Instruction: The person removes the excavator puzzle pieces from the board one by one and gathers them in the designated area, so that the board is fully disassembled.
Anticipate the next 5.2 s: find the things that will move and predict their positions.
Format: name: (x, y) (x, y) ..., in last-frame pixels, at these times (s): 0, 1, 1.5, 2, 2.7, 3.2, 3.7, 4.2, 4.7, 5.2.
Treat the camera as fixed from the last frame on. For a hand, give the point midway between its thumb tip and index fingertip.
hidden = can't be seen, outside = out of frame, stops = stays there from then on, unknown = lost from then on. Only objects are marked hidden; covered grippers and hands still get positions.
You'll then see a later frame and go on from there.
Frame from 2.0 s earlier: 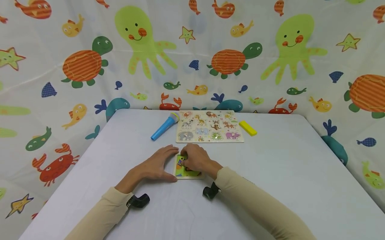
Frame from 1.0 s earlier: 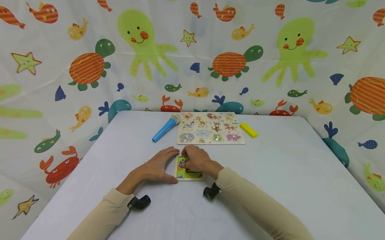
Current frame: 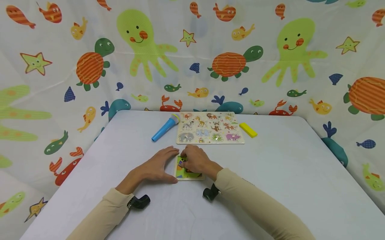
green jigsaw piece with excavator arm: (181, 160) (181, 160) (181, 161) (190, 154) (206, 151) stops
right hand: (177, 161) (177, 162) (178, 159) (188, 151) (203, 147) (205, 147) (207, 148) (201, 142) (185, 148) (178, 161)

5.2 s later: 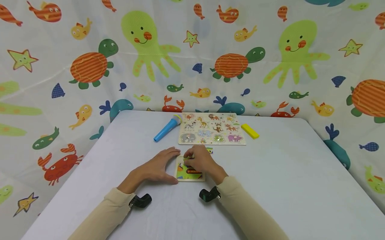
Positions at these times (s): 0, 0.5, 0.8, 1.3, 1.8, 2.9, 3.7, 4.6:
jigsaw piece with excavator cab window: (189, 159) (189, 160) (189, 159) (189, 159) (190, 159) (198, 154) (217, 148) (216, 151)
right hand: (180, 161) (179, 163) (179, 162) (181, 159) (182, 163) (193, 157) (213, 148) (216, 149)

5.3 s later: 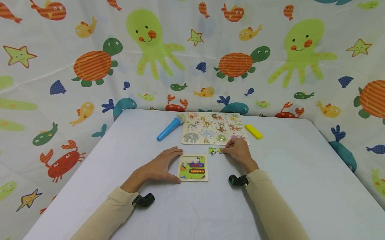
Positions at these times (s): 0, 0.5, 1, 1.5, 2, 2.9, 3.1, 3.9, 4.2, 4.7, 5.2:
green jigsaw corner piece with cab rear: (202, 159) (202, 159) (202, 159) (202, 159) (202, 159) (202, 160) (202, 160) (205, 158) (205, 151) (226, 142) (233, 148)
right hand: (221, 150) (221, 151) (221, 148) (220, 145) (200, 154) (193, 164) (193, 163) (193, 159) (198, 153) (221, 143) (230, 145)

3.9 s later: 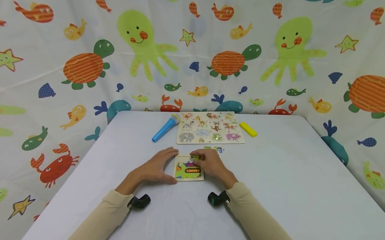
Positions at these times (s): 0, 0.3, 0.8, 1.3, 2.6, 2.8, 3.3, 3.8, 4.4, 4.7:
green jigsaw corner piece with cab rear: (200, 157) (200, 151) (220, 140) (227, 146) (227, 149) stops
right hand: (188, 158) (193, 152) (216, 142) (225, 143) (225, 147) (225, 147) (216, 145) (189, 155) (178, 168) (178, 168)

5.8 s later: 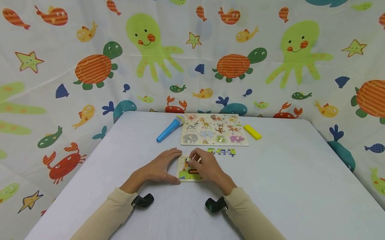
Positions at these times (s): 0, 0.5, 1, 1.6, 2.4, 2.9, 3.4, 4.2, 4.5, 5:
green and orange jigsaw piece with bucket: (188, 162) (199, 157) (208, 159) (210, 160) (211, 160) (211, 160) (210, 160) hidden hidden hidden
right hand: (186, 162) (197, 157) (207, 157) (209, 158) (212, 159) (212, 159) (207, 158) (188, 170) stops

